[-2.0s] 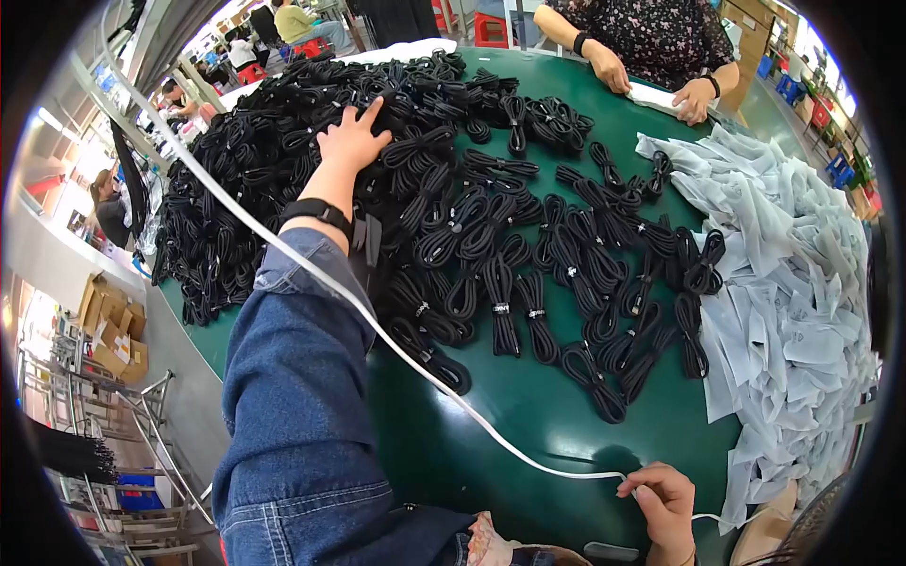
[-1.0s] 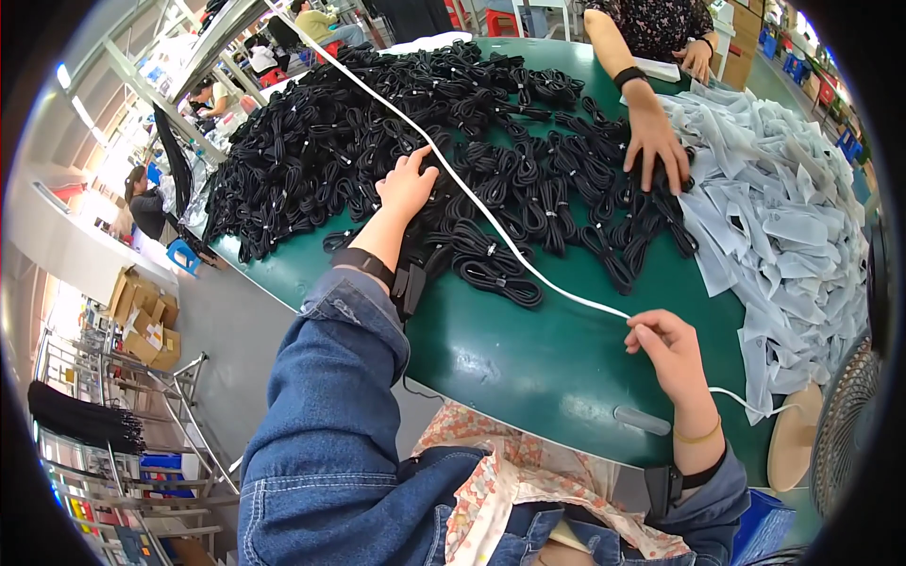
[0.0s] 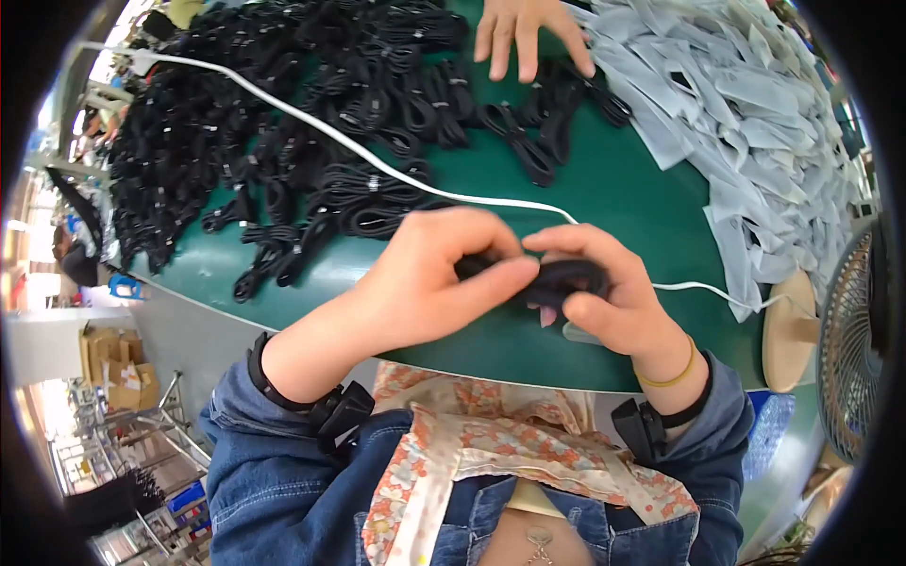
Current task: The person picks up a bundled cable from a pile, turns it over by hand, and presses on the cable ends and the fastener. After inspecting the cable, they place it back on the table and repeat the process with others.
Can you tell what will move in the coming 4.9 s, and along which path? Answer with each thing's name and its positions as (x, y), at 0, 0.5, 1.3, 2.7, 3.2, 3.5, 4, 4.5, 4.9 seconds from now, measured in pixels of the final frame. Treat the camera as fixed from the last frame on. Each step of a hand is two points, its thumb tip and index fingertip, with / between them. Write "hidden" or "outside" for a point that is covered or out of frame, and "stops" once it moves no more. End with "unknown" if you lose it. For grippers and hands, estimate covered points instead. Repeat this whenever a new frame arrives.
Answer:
black bundled cable: (538, 279) (558, 248) (542, 255) (586, 118) (555, 87) stops
black bundled cable: hidden hidden hidden (424, 215) (392, 197) (429, 252) (526, 218) (527, 231) (529, 236)
left hand: (515, 270)/(506, 268) (495, 228)/(509, 174) (510, 284)/(499, 192) (405, 251)/(415, 179) (378, 224)/(389, 164) (424, 264)/(409, 202) (503, 230)/(488, 143) (508, 261)/(482, 160) (508, 240)/(501, 174)
right hand: (576, 293)/(546, 253) (595, 280)/(598, 216) (583, 296)/(614, 187) (672, 162)/(624, 152) (637, 200)/(607, 184) (620, 221)/(585, 210) (606, 268)/(600, 190) (593, 258)/(595, 185) (607, 271)/(581, 241)

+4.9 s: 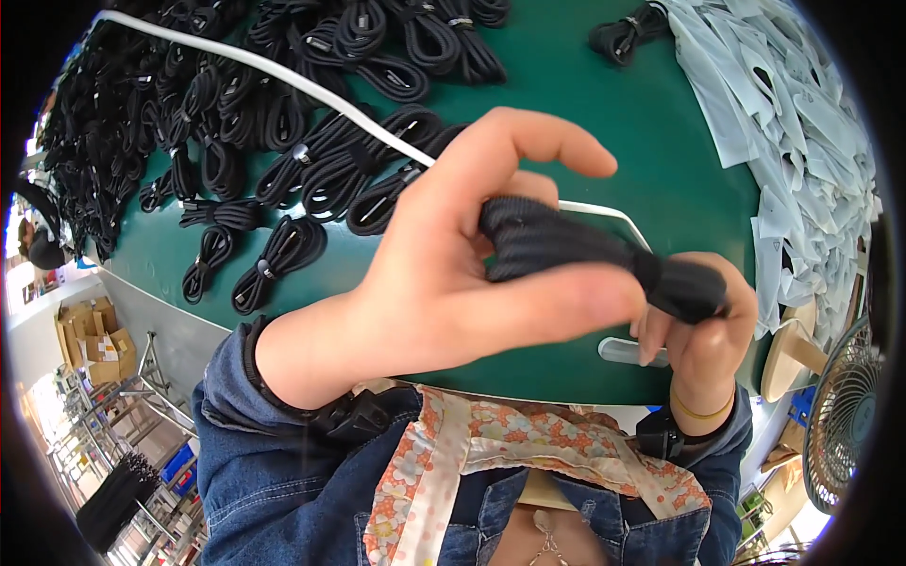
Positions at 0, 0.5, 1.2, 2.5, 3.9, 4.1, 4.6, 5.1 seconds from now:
black bundled cable: (602, 259) (619, 259) outside hidden hidden hidden hidden hidden
black bundled cable: (396, 188) (396, 188) (396, 188) (633, 260) (633, 281) (631, 281) (642, 262) (595, 208)
left hand: (609, 306)/(592, 168) (586, 215)/(590, 184) (340, 215)/(336, 187) (567, 334)/(608, 186) (546, 206)/(569, 246) (554, 210)/(575, 254) (589, 209)/(596, 218) (548, 155)/(575, 180)
right hand: (701, 341)/(658, 268) (770, 315)/(663, 264) (761, 202)/(712, 147) (667, 332)/(696, 248) (749, 348)/(667, 258) (749, 340)/(669, 255) (740, 263)/(679, 226) (755, 280)/(679, 249)

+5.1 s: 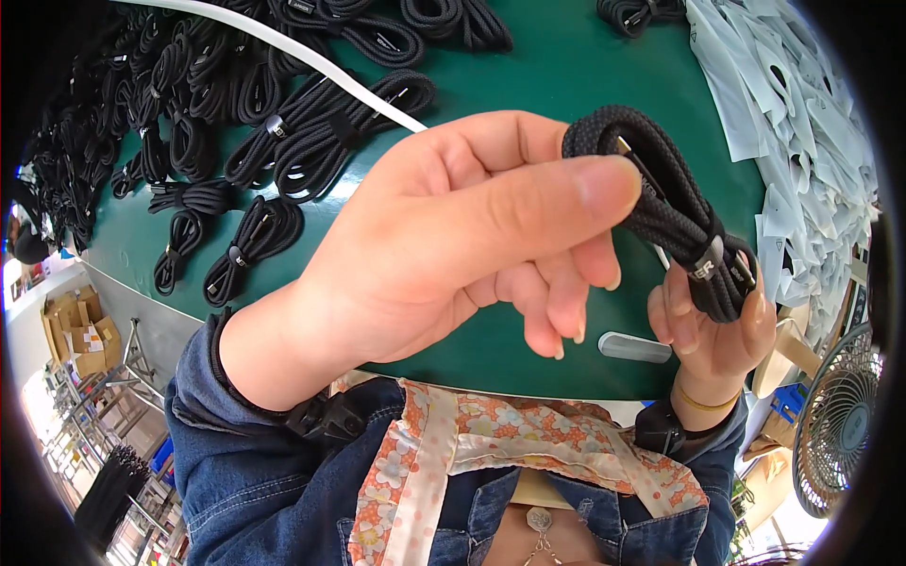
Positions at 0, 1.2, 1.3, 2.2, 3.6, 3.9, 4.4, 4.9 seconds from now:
black bundled cable: (347, 136) (347, 136) (557, 301) (662, 243) (648, 254) (709, 300) (676, 354) outside
black bundled cable: (278, 130) (278, 130) (278, 130) (278, 130) (278, 130) (278, 130) (278, 130) (300, 135)
left hand: (596, 136)/(604, 167) (488, 298)/(519, 224) (515, 313)/(542, 232) (673, 289)/(639, 128) (638, 309)/(645, 222) (620, 335)/(646, 365) (619, 350)/(662, 354) (290, 168)/(282, 141)
right hand: (776, 292)/(701, 251) (665, 284)/(652, 248) (658, 277)/(646, 243) (688, 308)/(674, 226) (712, 353)/(760, 211) (737, 354)/(769, 209) (694, 366)/(727, 292) (783, 256)/(771, 167)

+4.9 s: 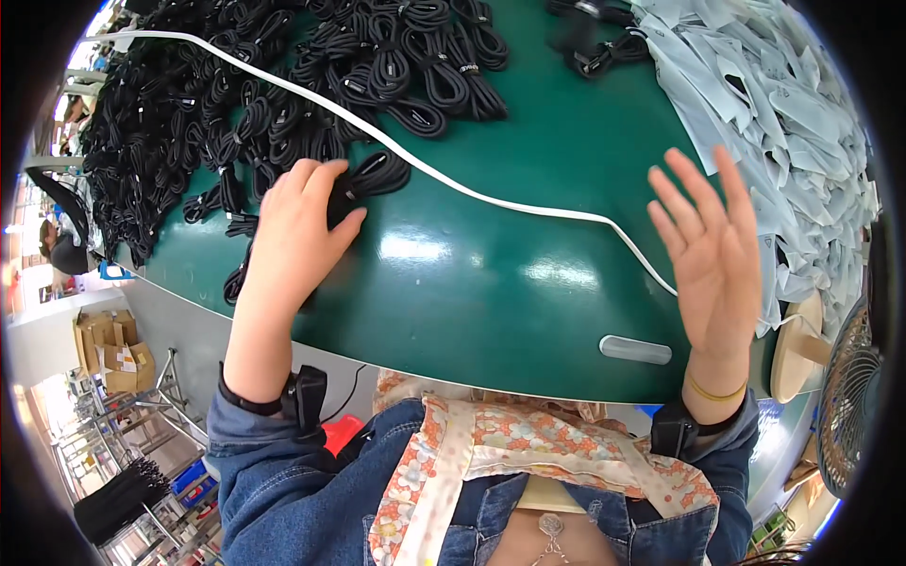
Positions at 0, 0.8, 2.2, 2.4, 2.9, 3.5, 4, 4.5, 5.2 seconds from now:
black bundled cable: (362, 184) (608, 224) (577, 246) (580, 247) (584, 244) (592, 225) (595, 203) (626, 257) (627, 268)
left hand: (355, 207)/(351, 186) (634, 264)/(600, 198) (603, 236)/(594, 223) (595, 222)/(589, 220) (598, 248)/(591, 222) (602, 273)/(589, 229) (591, 224)/(587, 173) (587, 301)/(606, 205) (585, 309)/(610, 228)
right hand: (720, 227)/(705, 163) (628, 337)/(613, 237) (650, 317)/(590, 302) (652, 314)/(590, 299) (638, 314)/(583, 305) (625, 298)/(576, 287) (648, 287)/(629, 237) (697, 294)/(726, 199) (700, 307)/(722, 200)

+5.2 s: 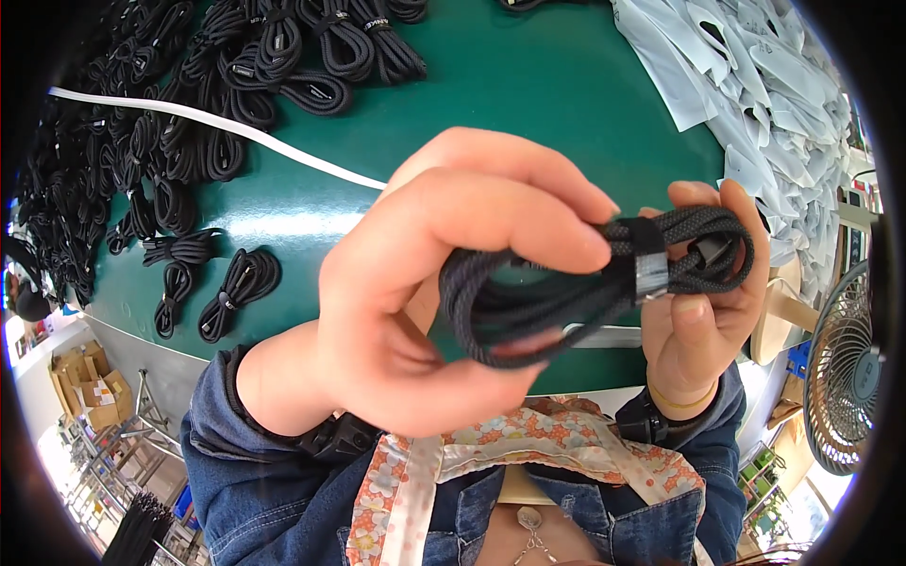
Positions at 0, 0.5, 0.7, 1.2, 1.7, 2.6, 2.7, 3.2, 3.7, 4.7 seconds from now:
black bundled cable: (597, 280) (578, 290) (576, 288) (576, 284) (578, 275) (555, 328) (555, 327) (565, 339) (541, 383) hidden
black bundled cable: (238, 293) (238, 293) (238, 293) (238, 293) (238, 293) (238, 293) (238, 293) (238, 293) (238, 293) (652, 340)
left hand: (538, 336)/(573, 242) (560, 354)/(568, 280) (557, 346)/(563, 290) (581, 343)/(588, 295) (569, 332)/(572, 298) (581, 344)/(590, 303) (583, 347)/(591, 305) (580, 360)/(588, 319) (517, 347)/(485, 317) (554, 327)/(551, 183)
right hand: (696, 323)/(718, 170) (632, 359)/(622, 235) (622, 345)/(614, 239) (653, 320)/(611, 228) (624, 299)/(591, 240) (662, 259)/(590, 246) (664, 254)/(591, 248) (651, 233)/(585, 250) (590, 335)/(557, 311) (682, 313)/(641, 225)

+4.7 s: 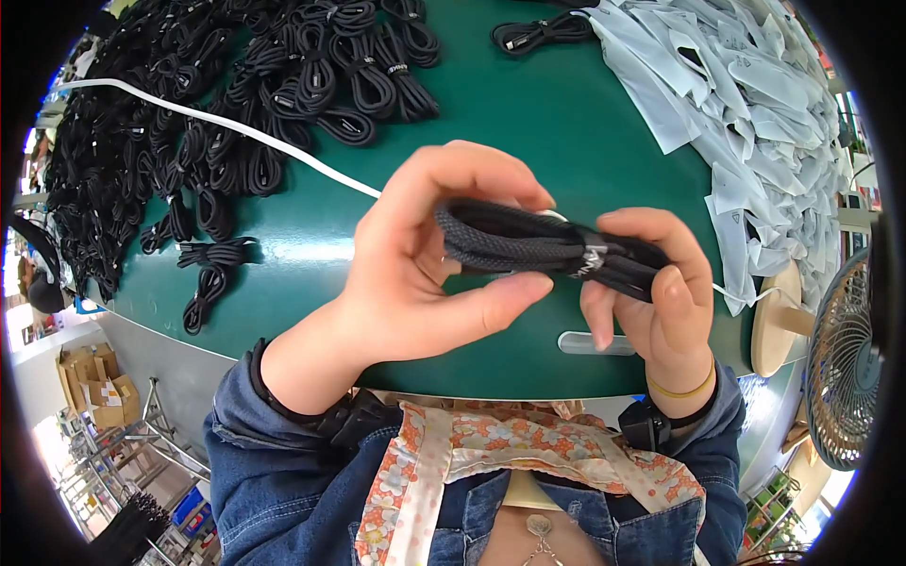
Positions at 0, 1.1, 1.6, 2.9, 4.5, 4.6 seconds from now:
black bundled cable: (555, 252) (551, 246) (553, 242) (532, 336) hidden hidden
black bundled cable: (215, 253) (215, 253) (215, 253) (215, 253) (563, 264) (564, 264)
left hand: (535, 307)/(523, 192) (526, 312)/(510, 212) (530, 309)/(519, 210) (385, 305)/(381, 234) (535, 323)/(525, 163) (534, 321)/(526, 164)
right hand: (649, 298)/(608, 228) (598, 302)/(581, 241) (600, 303)/(584, 230) (604, 335)/(584, 289) (625, 325)/(634, 229) (625, 325)/(635, 231)

